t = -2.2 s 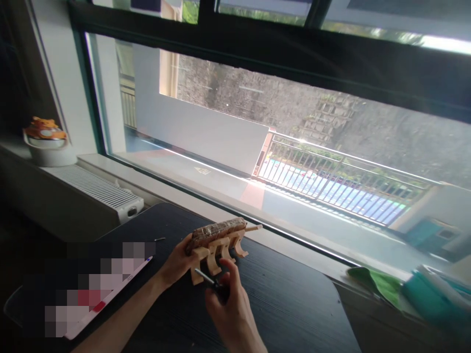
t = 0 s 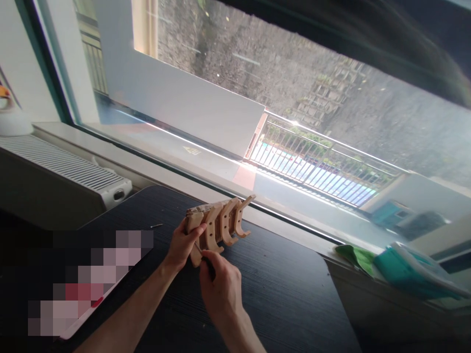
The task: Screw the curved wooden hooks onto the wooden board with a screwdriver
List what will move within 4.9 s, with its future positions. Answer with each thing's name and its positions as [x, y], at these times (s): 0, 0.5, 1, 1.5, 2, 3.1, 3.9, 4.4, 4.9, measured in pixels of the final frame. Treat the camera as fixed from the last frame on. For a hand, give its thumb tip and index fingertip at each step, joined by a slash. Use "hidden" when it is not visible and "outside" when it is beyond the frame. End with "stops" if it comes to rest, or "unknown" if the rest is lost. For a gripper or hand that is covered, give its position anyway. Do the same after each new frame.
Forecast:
wooden board with curved hooks: [215, 226] [217, 227] [222, 238] [226, 243] [220, 238] [217, 231] [225, 236] [226, 237] [226, 228]
black-handled screwdriver: [207, 262] [210, 264] [207, 258] [213, 271] [201, 265] [208, 265] [216, 278] [215, 279] [209, 256]
left hand: [206, 224]/[201, 218] [202, 232]/[205, 216] [203, 220]/[211, 218] [217, 238]/[220, 226] [206, 220]/[212, 216] [205, 221]/[206, 221] [138, 264]/[139, 241] [218, 239]/[220, 215] [214, 218]/[217, 219]
right hand: [206, 264]/[199, 255] [211, 264]/[204, 253] [208, 271]/[200, 258] [213, 279]/[204, 272] [206, 272]/[197, 261] [207, 267]/[201, 258] [208, 272]/[201, 263] [208, 271]/[201, 263] [213, 262]/[204, 252]

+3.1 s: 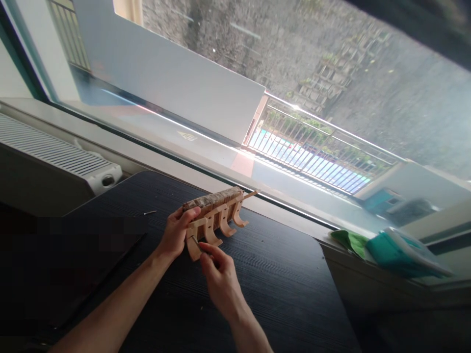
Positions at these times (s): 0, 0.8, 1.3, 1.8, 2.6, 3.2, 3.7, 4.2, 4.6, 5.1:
wooden board with curved hooks: [213, 218] [222, 223] [224, 223] [223, 215] [217, 211] [212, 209] [212, 208] [211, 206] [207, 204] [203, 202]
black-handled screwdriver: [205, 252] [213, 264] [212, 265] [205, 243] [204, 242] [199, 243] [206, 245] [204, 244] [206, 241] [206, 233]
left hand: [200, 208]/[202, 208] [129, 253]/[129, 229] [215, 226]/[216, 201] [210, 204]/[213, 206] [201, 200]/[201, 202] [196, 198]/[196, 200] [198, 200]/[197, 201] [196, 198]/[195, 200] [190, 197]/[189, 200] [183, 194]/[184, 199]
right hand: [203, 255]/[197, 245] [205, 259]/[198, 249] [205, 258]/[198, 250] [209, 249]/[201, 239] [205, 248]/[197, 237] [203, 253]/[196, 235] [202, 245]/[197, 236] [200, 242]/[193, 233] [204, 246]/[203, 230] [211, 239]/[205, 234]

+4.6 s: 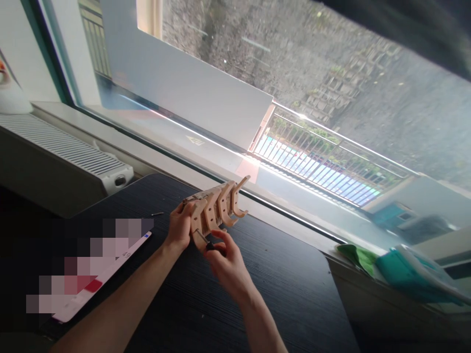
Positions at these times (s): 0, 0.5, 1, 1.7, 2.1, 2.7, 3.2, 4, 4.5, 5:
black-handled screwdriver: [211, 246] [212, 238] [207, 242] [209, 238] [207, 236] [212, 241] [210, 238] [210, 239] [209, 242] [214, 242]
right hand: [209, 251]/[209, 234] [216, 245]/[211, 239] [213, 254]/[206, 251] [214, 246]/[208, 243] [214, 243]/[208, 245] [216, 250]/[212, 244] [214, 243]/[210, 243] [213, 243]/[210, 241] [211, 249]/[206, 251] [214, 246]/[210, 242]

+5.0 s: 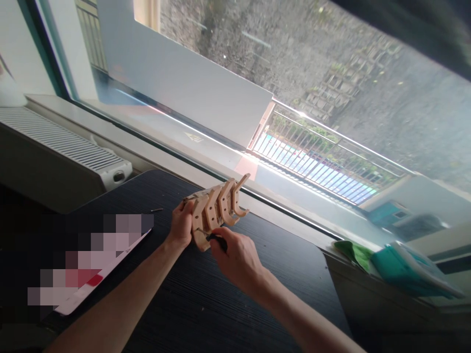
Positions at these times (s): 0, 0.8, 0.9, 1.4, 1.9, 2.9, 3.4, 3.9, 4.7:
black-handled screwdriver: [214, 237] [213, 239] [209, 237] [213, 236] [210, 235] [209, 233] [213, 235] [206, 231] [207, 232]
left hand: [198, 199]/[196, 203] [197, 199]/[196, 201] [197, 199]/[196, 201] [195, 200]/[195, 203] [196, 199]/[196, 199] [194, 199]/[192, 202] [192, 197]/[189, 202] stops
right hand: [214, 242]/[210, 238] [213, 244]/[207, 234] [213, 248]/[205, 237] [212, 237]/[204, 236] [212, 245]/[205, 244] [215, 243]/[208, 241] [214, 244]/[209, 228] [209, 238]/[208, 239] [212, 242]/[205, 241]

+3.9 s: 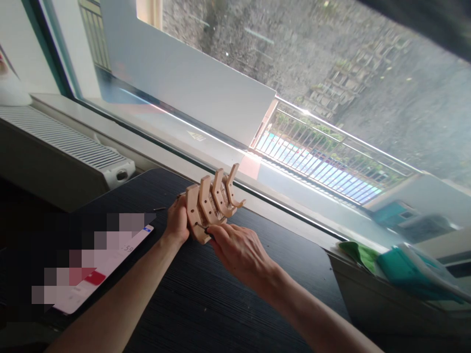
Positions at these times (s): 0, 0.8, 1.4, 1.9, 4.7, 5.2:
right hand: [212, 238]/[211, 239] [214, 243]/[208, 241] [215, 240]/[211, 236] [216, 241]/[208, 241] [215, 238]/[205, 238] [217, 231]/[204, 229]

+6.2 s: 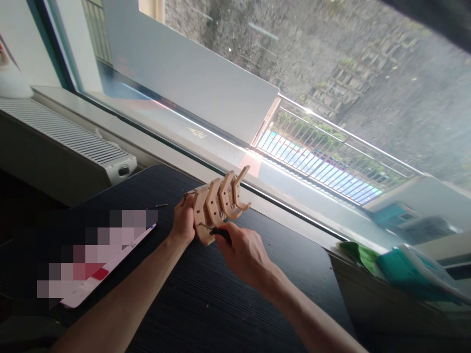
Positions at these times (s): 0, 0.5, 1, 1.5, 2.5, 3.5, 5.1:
black-handled screwdriver: [217, 231] [213, 232] [219, 233] [216, 231] [220, 235] [220, 232] [238, 253]
right hand: [218, 235]/[217, 235] [219, 241]/[212, 240] [224, 246]/[222, 233] [219, 235]/[214, 235] [220, 236]/[214, 237] [214, 235]/[212, 230] [238, 261]/[235, 244]

